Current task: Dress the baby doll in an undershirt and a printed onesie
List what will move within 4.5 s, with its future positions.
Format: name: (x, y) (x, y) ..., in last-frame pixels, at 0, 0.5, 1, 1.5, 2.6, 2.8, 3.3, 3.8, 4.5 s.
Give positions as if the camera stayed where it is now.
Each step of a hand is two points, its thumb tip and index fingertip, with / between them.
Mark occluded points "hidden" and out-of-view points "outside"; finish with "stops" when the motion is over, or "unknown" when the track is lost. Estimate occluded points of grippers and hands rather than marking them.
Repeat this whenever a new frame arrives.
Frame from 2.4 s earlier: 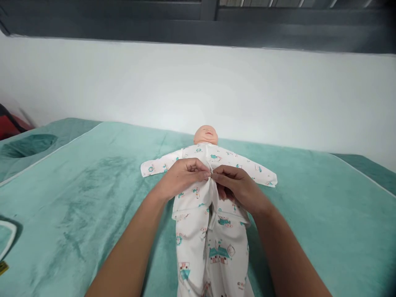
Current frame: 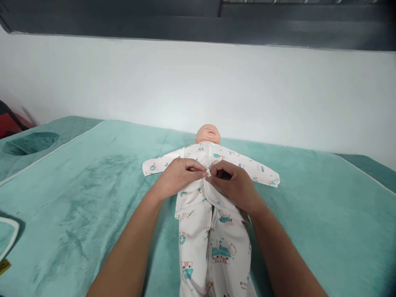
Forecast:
white printed baby shirt: (210, 172) (210, 173) (211, 173) (210, 172) (215, 181) (216, 185) stops
white printed baby pants: (215, 253) (215, 253) (215, 253) (215, 253) (215, 253) (215, 253) (211, 242) (209, 251) (211, 251)
left hand: (208, 174)/(207, 176) (205, 174)/(207, 176) (206, 175)/(206, 178) (209, 170)/(208, 171) (177, 220)/(184, 216) (175, 236)/(183, 233) outside outside outside
right hand: (211, 177)/(214, 179) (211, 177)/(212, 177) (210, 179)/(214, 175) (213, 172)/(212, 174) (249, 229)/(241, 224) (254, 250)/(247, 244) outside outside outside

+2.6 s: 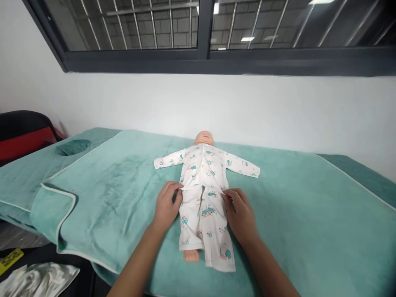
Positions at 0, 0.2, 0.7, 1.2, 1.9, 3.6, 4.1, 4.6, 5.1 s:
white printed baby pants: (205, 219) (205, 219) (204, 211) (201, 216) (203, 219) (201, 223) stops
left hand: (179, 190)/(184, 188) (178, 198)/(183, 197) (187, 255)/(189, 240) (180, 258)/(174, 247) (187, 261)/(190, 246) (180, 263)/(182, 249) (176, 226)/(179, 217) (195, 187)/(198, 189) (195, 189)/(198, 191)
right hand: (225, 195)/(221, 193) (227, 206)/(224, 203) (201, 248)/(192, 251) (191, 267)/(184, 272) (223, 266)/(221, 250) (226, 289)/(216, 280) (225, 237)/(220, 226) (207, 184)/(203, 188) (206, 191)/(201, 189)

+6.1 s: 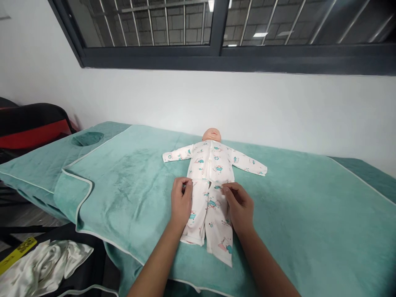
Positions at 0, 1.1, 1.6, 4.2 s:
crumpled cream baby garment: (46, 266) (46, 266) (46, 266) (130, 180)
left hand: (189, 182)/(192, 183) (189, 183)/(192, 184) (189, 183)/(192, 184) (134, 190)/(115, 177)
right hand: (226, 188)/(223, 190) (231, 186)/(230, 189) (231, 185)/(229, 189) (211, 198)/(211, 179)

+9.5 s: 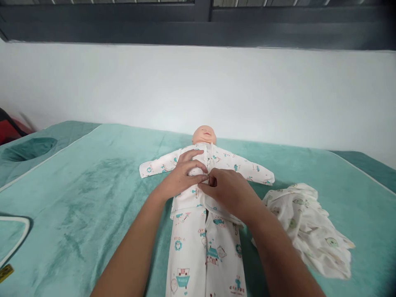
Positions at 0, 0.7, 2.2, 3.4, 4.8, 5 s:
left hand: (207, 177)/(207, 176) (205, 174)/(206, 176) (148, 161)/(150, 163) (169, 151)/(170, 157) (160, 170)/(157, 155) (167, 164)/(169, 153)
right hand: (204, 184)/(215, 191) (212, 175)/(212, 181) (275, 189)/(276, 194) (177, 164)/(178, 161) (231, 163)/(226, 155) (233, 168)/(229, 158)

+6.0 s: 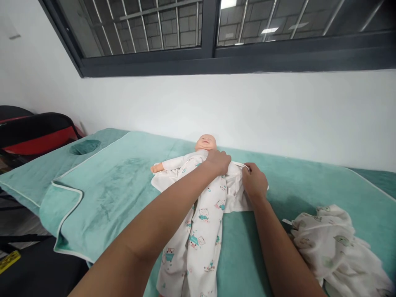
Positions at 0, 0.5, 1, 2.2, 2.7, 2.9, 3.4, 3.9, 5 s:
white printed baby shirt: (230, 183) (225, 184) hidden (202, 181) stops
white printed baby pants: (198, 227) (198, 227) (198, 227) (194, 231) (194, 236) (191, 241) (186, 254) (183, 279) (150, 236)
baby doll: (203, 165) (190, 162) (195, 167) (198, 168) stops
left hand: (223, 169)/(226, 163) (210, 161)/(212, 155) (221, 166)/(220, 161) (176, 181)/(173, 185) (169, 204)/(165, 208) (166, 242)/(169, 219) (157, 288)/(164, 235) outside/(171, 289) (132, 229)/(139, 202)
right hand: (246, 169)/(243, 167) (254, 172)/(251, 167) unknown

